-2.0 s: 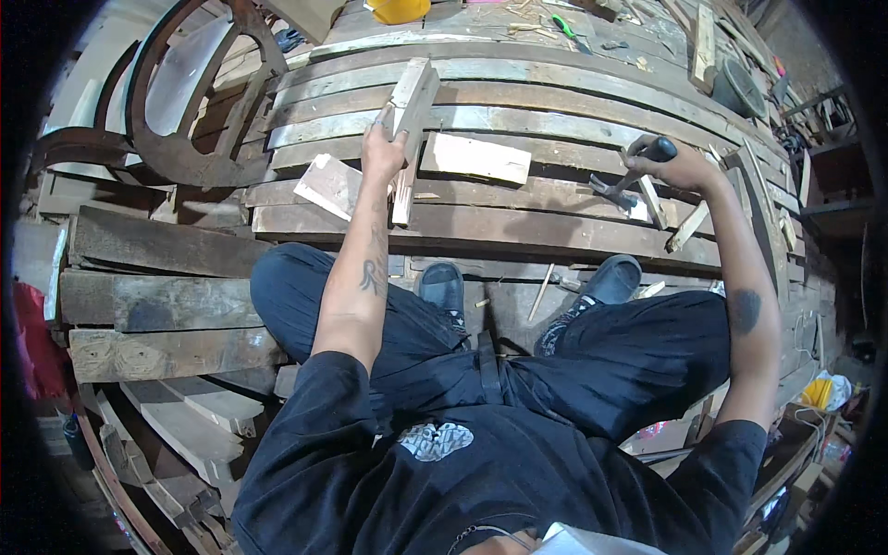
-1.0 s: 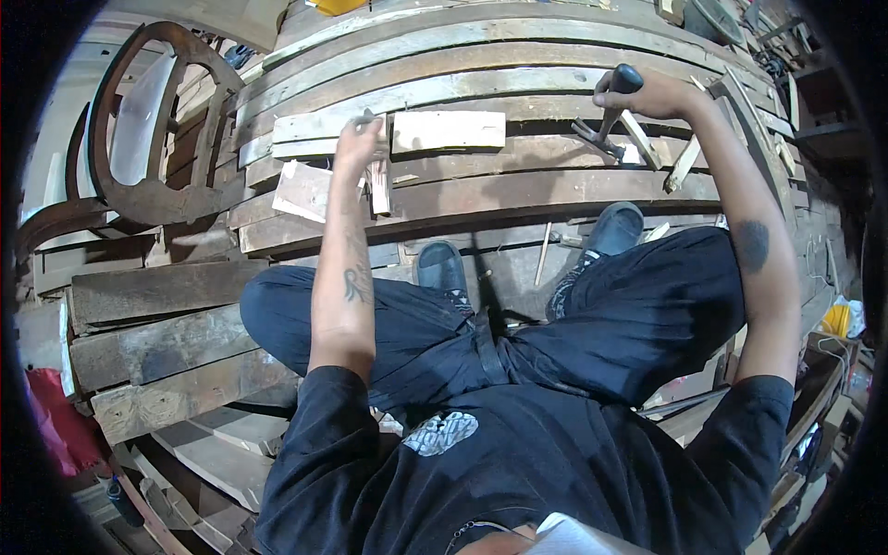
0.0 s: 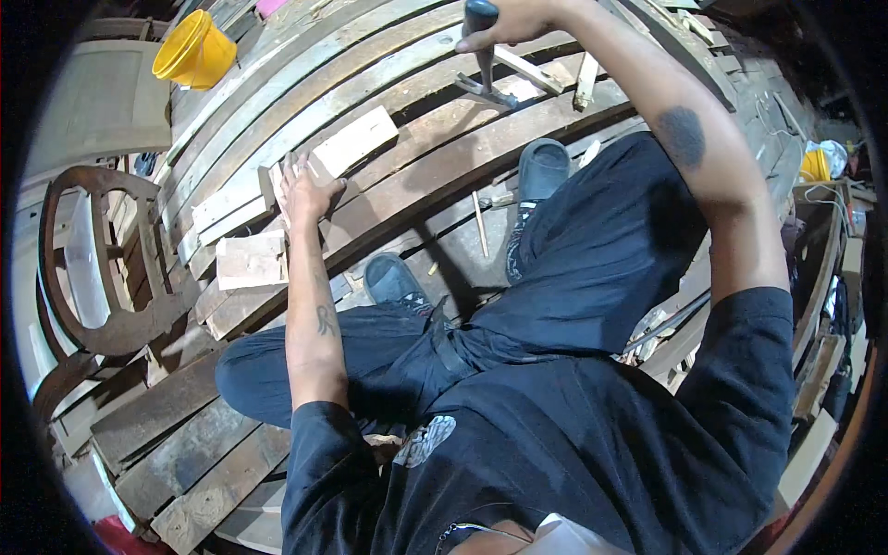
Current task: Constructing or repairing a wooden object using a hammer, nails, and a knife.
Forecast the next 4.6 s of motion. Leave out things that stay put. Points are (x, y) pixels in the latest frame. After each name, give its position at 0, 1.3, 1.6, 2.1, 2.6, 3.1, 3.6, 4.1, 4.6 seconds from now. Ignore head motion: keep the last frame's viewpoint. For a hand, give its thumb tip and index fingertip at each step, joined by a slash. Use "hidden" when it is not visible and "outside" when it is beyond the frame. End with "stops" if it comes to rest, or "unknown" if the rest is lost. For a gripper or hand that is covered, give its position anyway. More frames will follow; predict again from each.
claw hammer with dark handle: (484, 58) (477, 70) (477, 71) (475, 74) (498, 58) (522, 53) (516, 61) (513, 57) (513, 49)
pale rectangular wood block: (354, 142) (224, 197) (208, 208) (227, 213) (227, 213) (227, 213) (227, 213) (230, 208) (220, 260)
wide pinkish wood block: (251, 261) (251, 261) (251, 261) (251, 261) (247, 252) (231, 330) (297, 409) stops
left hand: (344, 188)/(302, 155) (286, 189)/(238, 187) (241, 188)/(208, 203) (159, 234)/(160, 227) (247, 240)/(234, 245) (241, 317)/(208, 357) (274, 434)/(268, 465) (224, 210)/(202, 241) (207, 257)/(190, 285)
right hand: (461, 53)/(484, 48) (467, 59)/(473, 50) (474, 58)/(479, 47) (475, 64)/(473, 50) (503, 37)/(500, 29) (538, 24)/(534, 17) (531, 34)/(524, 28) (524, 39)/(522, 35) (522, 26)/(526, 26)

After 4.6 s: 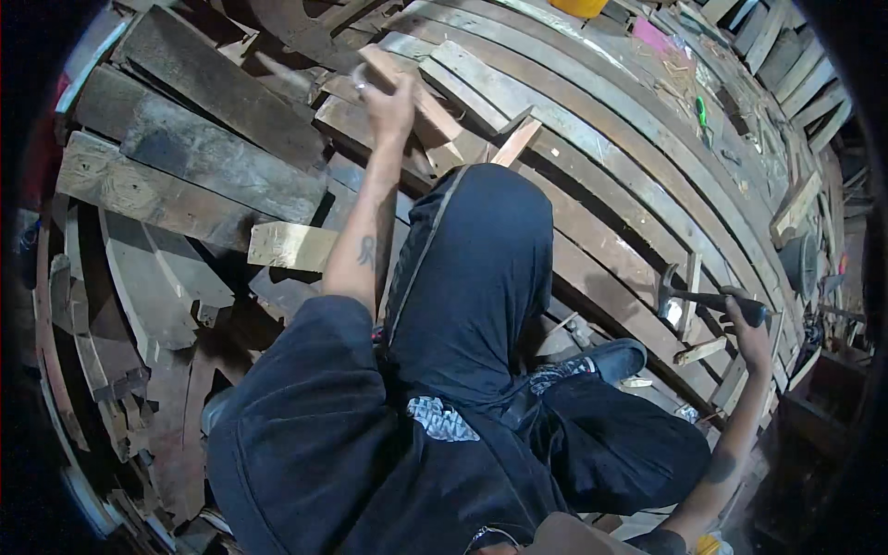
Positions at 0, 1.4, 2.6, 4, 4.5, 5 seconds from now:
claw hammer with dark handle: (708, 300) (705, 293) (702, 290) (706, 291) (689, 258) (600, 209)
thick greyish wood block: (472, 86) (463, 81) hidden (294, 159) hidden hidden
pale rectangular wood block: (412, 94) (312, 161) hidden hidden hidden hidden
left hand: (412, 79)/(367, 67) (447, 64)/(402, 57) (338, 79)/(334, 71) (323, 180)/(303, 171) (607, 108)/(638, 64) (576, 225)/(581, 202)
right hand: (730, 303)/(727, 300) (736, 289)/(730, 284) (705, 280)/(703, 270) (710, 285)/(711, 272) (671, 263)/(680, 260) (654, 214)/(647, 198)

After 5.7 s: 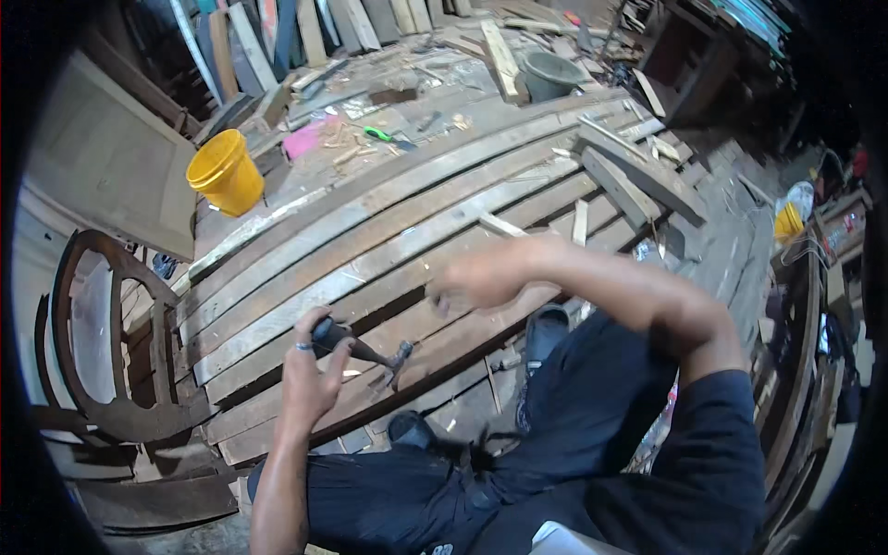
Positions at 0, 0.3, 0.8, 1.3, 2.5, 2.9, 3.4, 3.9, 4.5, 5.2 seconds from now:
claw hammer with dark handle: (364, 351) (353, 336) (373, 338) (368, 338) (362, 339) (358, 342) (330, 357) (322, 375) (345, 332) (384, 269)
long square wood stick: (505, 228) (505, 228) (512, 229) (499, 244) (531, 151) (267, 275) (255, 288) (148, 336) hidden hidden
short split wood stick: (580, 222) (580, 222) (580, 222) (580, 222) (527, 168) (303, 276) (284, 307) (162, 337) hidden hidden
left hand: (349, 343)/(329, 310) (329, 325)/(312, 291) (359, 327)/(347, 286) (349, 327)/(339, 286) (346, 329)/(322, 282) (327, 319)/(296, 282) (314, 324)/(295, 299) (183, 348)/(165, 323) (297, 507)/(289, 515) (318, 511)/(309, 521)
right hand: (454, 312)/(441, 309) (531, 160)/(534, 148) (508, 255)/(533, 216) (502, 252)/(521, 239) (501, 175)/(527, 165) (329, 312)/(322, 258) (325, 350)/(311, 299) (321, 391)/(309, 340) (333, 347)/(333, 327) (370, 274)/(376, 266)

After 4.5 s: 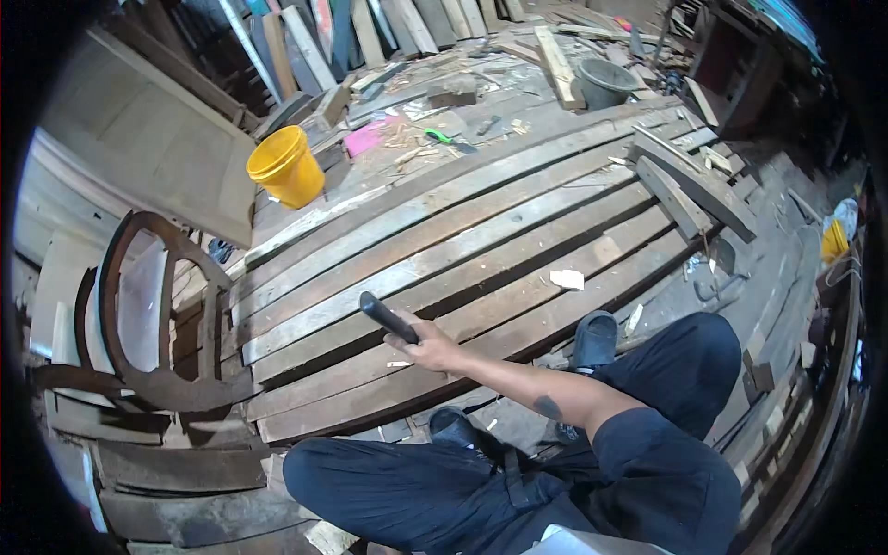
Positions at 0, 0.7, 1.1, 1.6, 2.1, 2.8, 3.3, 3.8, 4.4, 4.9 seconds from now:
claw hammer with dark handle: (400, 327) (441, 271) (426, 286) (410, 341) (417, 330) (415, 342) (408, 339) (432, 319) (450, 281) (456, 243)
left hand: (325, 492)/(316, 500) (345, 499)/(335, 508) (247, 478)/(236, 473) (386, 326)/(371, 297) (396, 335)/(389, 314) (396, 358)/(385, 337) (373, 350)/(364, 334) (395, 341)/(387, 310) (370, 320)/(367, 309) (322, 324)/(322, 328)
right hand: (386, 341)/(387, 322) (428, 274)/(434, 267) (415, 296)/(420, 283) (419, 347)/(407, 331) (429, 331)/(420, 322) (432, 340)/(418, 329) (438, 340)/(420, 328) (457, 315)/(447, 307) (438, 298)/(445, 304) (446, 268)/(453, 280)

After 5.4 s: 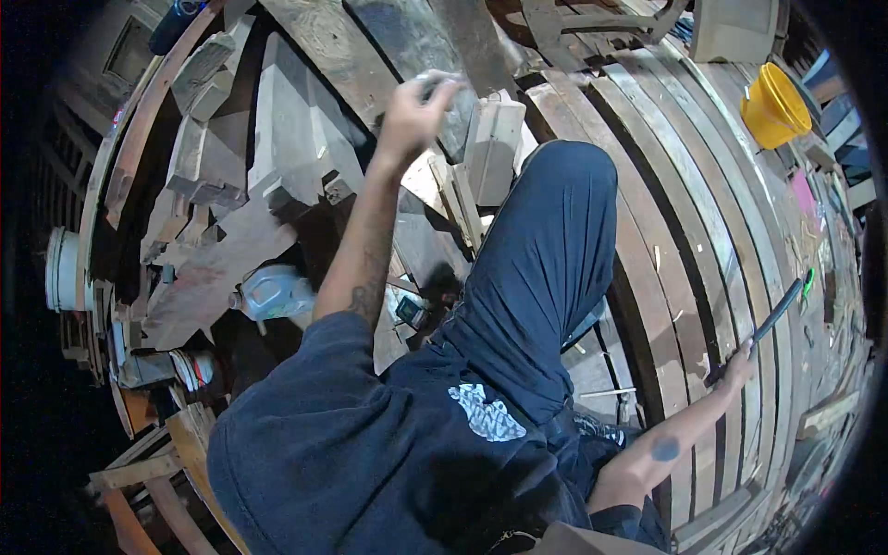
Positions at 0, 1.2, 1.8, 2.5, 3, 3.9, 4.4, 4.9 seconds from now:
claw hammer with dark handle: (759, 333) (802, 340) (816, 306) (809, 262) (852, 264) hidden (835, 328) (815, 307)
left hand: (453, 84)/(462, 85) (698, 167)/(707, 153) (693, 164)/(703, 150) (688, 149)/(688, 124) (688, 156)/(686, 128) (679, 152)/(669, 125) (678, 123)/(661, 107) (784, 149)/(779, 147)
right hand: (749, 335)/(747, 337) (819, 343)/(809, 344) (821, 293)/(811, 301) (806, 241)/(805, 256) (849, 257)/(844, 268) unknown

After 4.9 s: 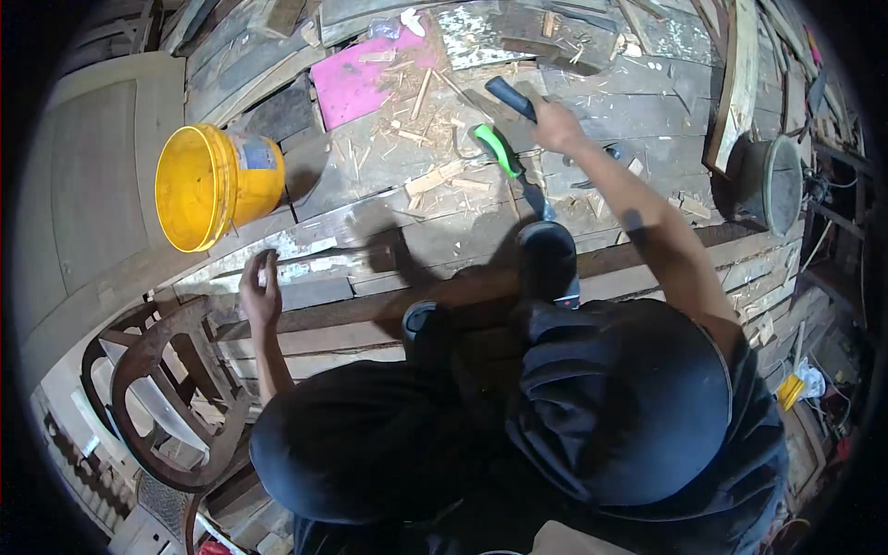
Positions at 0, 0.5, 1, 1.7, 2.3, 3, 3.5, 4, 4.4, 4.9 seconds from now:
green-handled knife: (509, 165) (496, 137) (538, 168) (534, 142) (534, 142) (537, 181) (553, 154) stops
bunch of wood splinters: (637, 206) (637, 206) (637, 206) (637, 206) (637, 206) (637, 206) (637, 206) (637, 206) (637, 206) (632, 178)
left hand: (271, 257)/(270, 248) (366, 224)/(364, 212) (424, 206)/(421, 181) (409, 234)/(409, 225) (453, 242)/(454, 230) (451, 238)/(450, 223) (447, 237)/(442, 229) (442, 233)/(439, 224) (459, 230)/(458, 222) (446, 233)/(447, 222)
right hand: (526, 124)/(529, 100) (476, 162)/(471, 153) (532, 158)/(525, 138) (490, 158)/(480, 149) (497, 156)/(490, 145) (515, 138)/(508, 123) (486, 157)/(482, 139) (751, 169)/(753, 172) (652, 168)/(671, 164) (617, 182)/(626, 169)

